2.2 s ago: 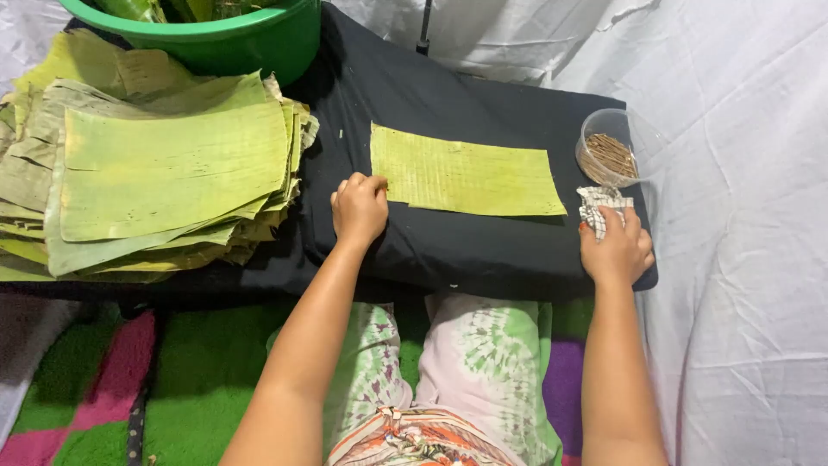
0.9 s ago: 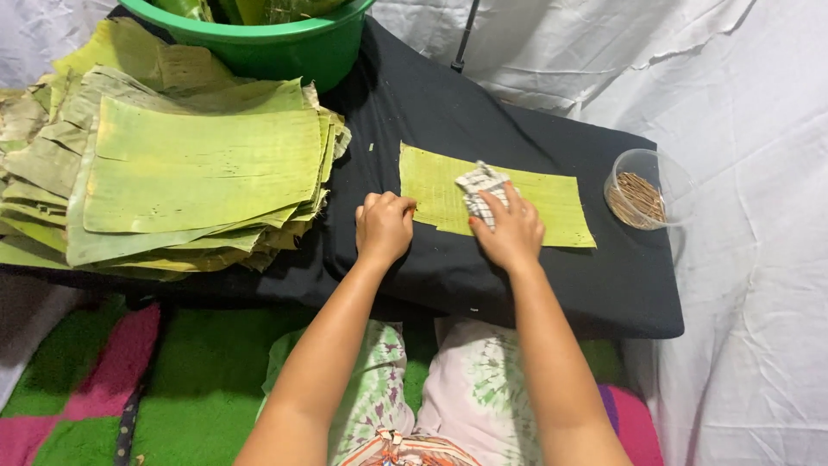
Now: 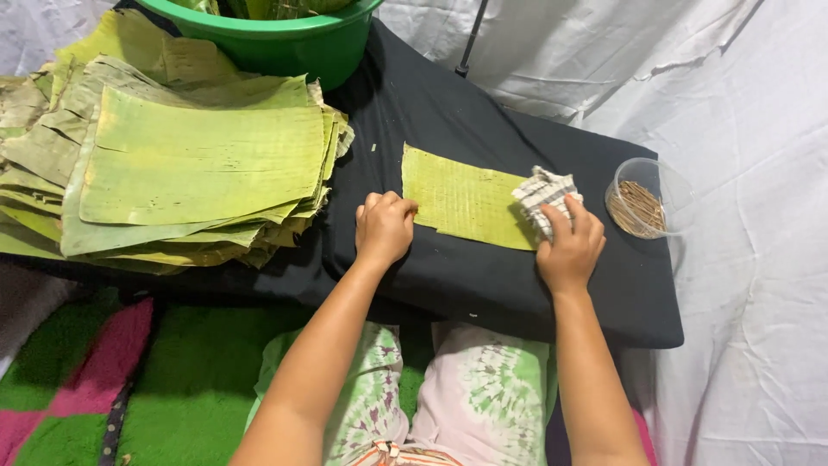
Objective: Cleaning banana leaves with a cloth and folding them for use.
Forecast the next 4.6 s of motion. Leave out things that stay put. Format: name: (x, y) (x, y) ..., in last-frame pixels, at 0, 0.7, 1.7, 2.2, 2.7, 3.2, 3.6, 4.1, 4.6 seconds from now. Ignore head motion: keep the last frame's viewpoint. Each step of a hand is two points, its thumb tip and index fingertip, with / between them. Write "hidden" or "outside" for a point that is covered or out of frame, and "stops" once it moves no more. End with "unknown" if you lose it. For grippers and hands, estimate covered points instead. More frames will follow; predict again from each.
white checkered cloth: (546, 201) (473, 191) (512, 201) (479, 208) (491, 197) (534, 195) (546, 198) (480, 197) (473, 199)
right hand: (553, 237)/(541, 208) (470, 216)/(473, 193) (526, 209)/(520, 198) (483, 234)/(486, 205) (490, 223)/(495, 197) (525, 218)/(539, 199) (544, 221)/(554, 201) (497, 224)/(484, 199) (473, 227)/(477, 202)

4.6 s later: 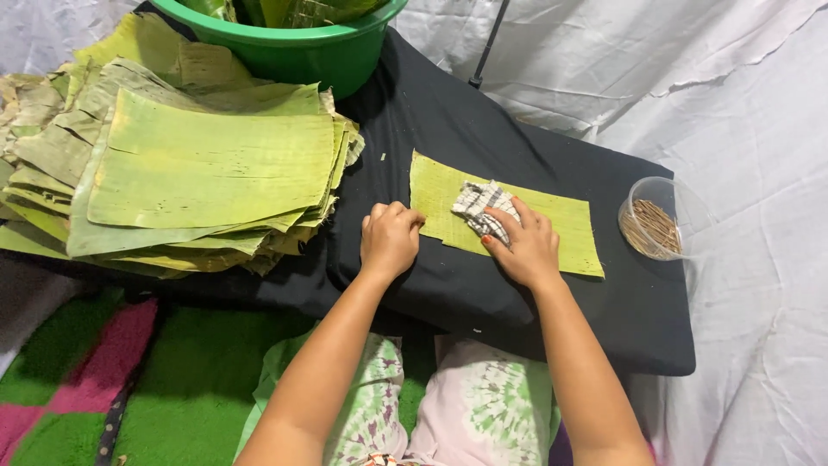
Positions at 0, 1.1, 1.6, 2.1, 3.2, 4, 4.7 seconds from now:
white checkered cloth: (485, 210) (497, 208) (498, 208) (539, 204) (504, 223) (504, 223) (479, 208)
left hand: (415, 226)/(421, 226) (418, 229)/(423, 226) (415, 225)/(423, 224) (417, 226)/(424, 225) (411, 226)/(419, 224) (474, 243)/(477, 218) (526, 252)/(524, 232)
right hand: (483, 238)/(488, 212) (521, 240)/(505, 213) (493, 236)/(503, 207) (530, 231)/(545, 208) (534, 223)/(546, 207) (583, 247)/(589, 234) (586, 248)/(586, 237)

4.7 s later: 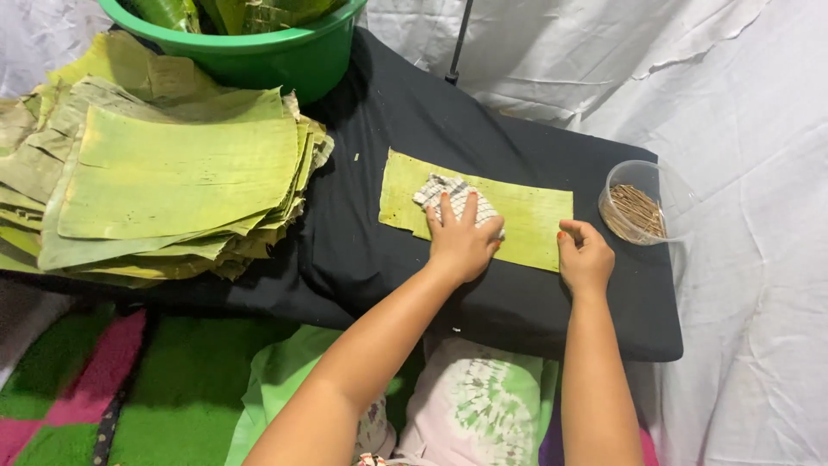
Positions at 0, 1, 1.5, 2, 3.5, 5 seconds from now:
white checkered cloth: (454, 205) (413, 184) (463, 192) (409, 177) (427, 200) (431, 182)
left hand: (499, 245)/(497, 225) (437, 202)/(447, 187) (499, 224)/(499, 203) (445, 201)/(442, 183) (467, 235)/(458, 213) (466, 217)/(457, 195)

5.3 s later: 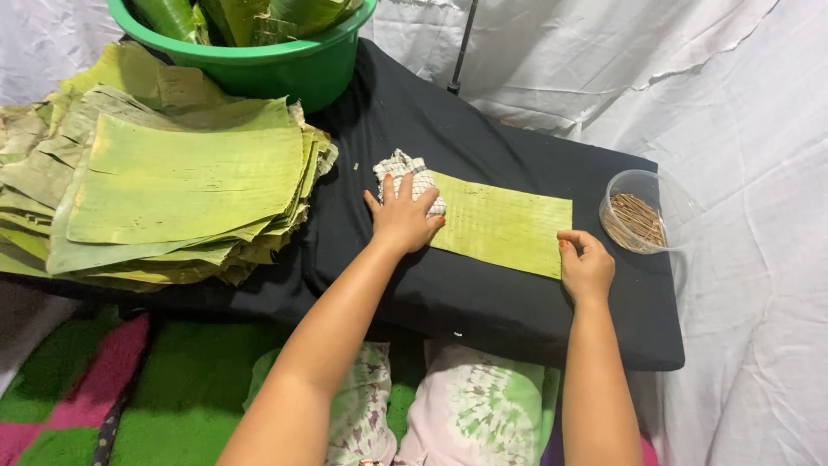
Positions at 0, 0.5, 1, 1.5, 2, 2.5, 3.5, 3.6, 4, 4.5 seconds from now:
white checkered cloth: (408, 184) (405, 185) (351, 159) (355, 179) (347, 176) stops
rectangular banana leaf piece: (480, 221) (480, 221) (480, 221) (480, 221) (485, 221) (481, 223) (501, 227) (497, 227) (479, 218) (479, 218)
left hand: (440, 217)/(434, 196) (436, 220)/(431, 199) (377, 183)/(378, 167) (395, 229)/(396, 212) (398, 218)/(396, 218) (389, 219)/(403, 210) (399, 183)/(406, 176) (397, 180)/(401, 178) stops
right hand: (563, 247)/(560, 238) (570, 247)/(567, 238) (570, 247)/(567, 239) (575, 247)/(573, 237) (576, 262)/(584, 239) (577, 277)/(569, 264) (639, 228)/(644, 213) (625, 217)/(630, 201) (588, 197)/(583, 190) (574, 209)/(573, 187)

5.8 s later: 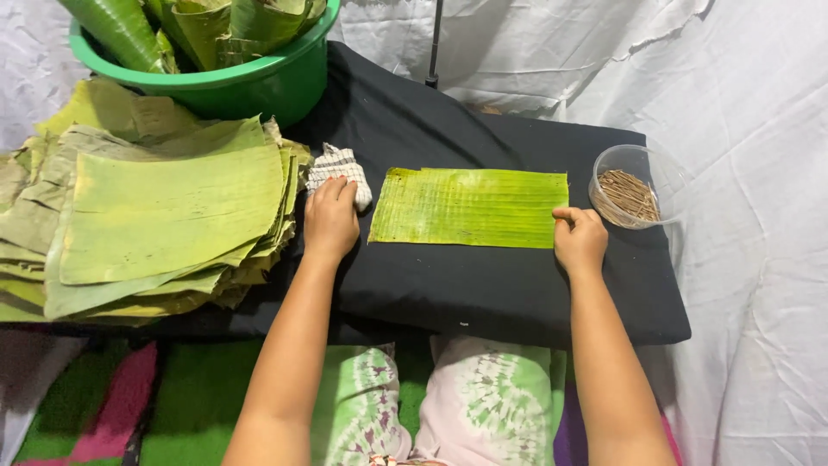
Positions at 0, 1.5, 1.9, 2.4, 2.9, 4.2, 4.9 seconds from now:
white checkered cloth: (338, 177) (456, 196) (410, 196) (468, 200) (465, 201) (481, 201) (398, 175)
left hand: (350, 202)/(355, 185) (480, 237)/(479, 228) (432, 234)/(435, 224) (481, 229)/(492, 216) (498, 245)/(492, 230) (505, 245)/(507, 227) (422, 201)/(422, 192)

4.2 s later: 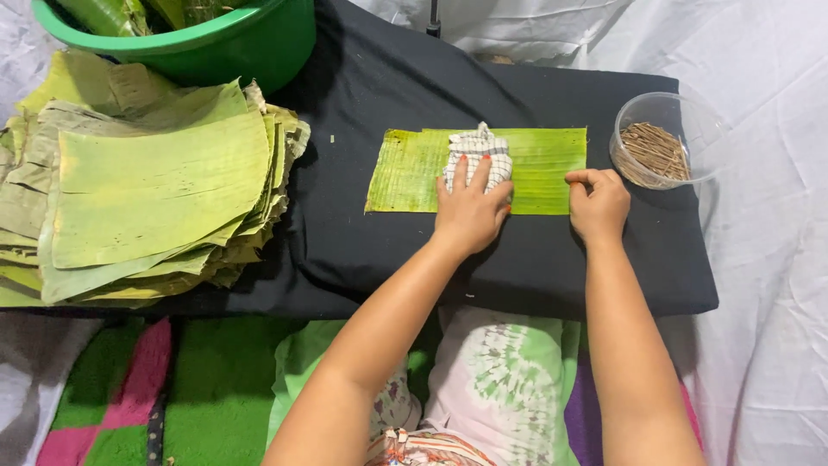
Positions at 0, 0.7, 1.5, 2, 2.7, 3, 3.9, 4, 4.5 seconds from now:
white checkered cloth: (479, 160) (389, 136) (462, 144) (395, 136) (450, 123) (474, 166) (443, 173) (443, 173) (455, 163)
left hand: (506, 208)/(508, 189) (416, 164)/(416, 153) (494, 186)/(492, 161) (426, 170)/(423, 151) (474, 160)/(476, 138) (500, 208)/(498, 185) (386, 197)/(384, 176) stops
right hand: (577, 188)/(567, 179) (574, 187)/(565, 180) (570, 187)/(563, 181) (570, 190)/(561, 182) (570, 187)/(560, 181) (569, 187)/(560, 180) (559, 188)/(554, 177) (525, 184)/(520, 170) (421, 194)/(417, 179)

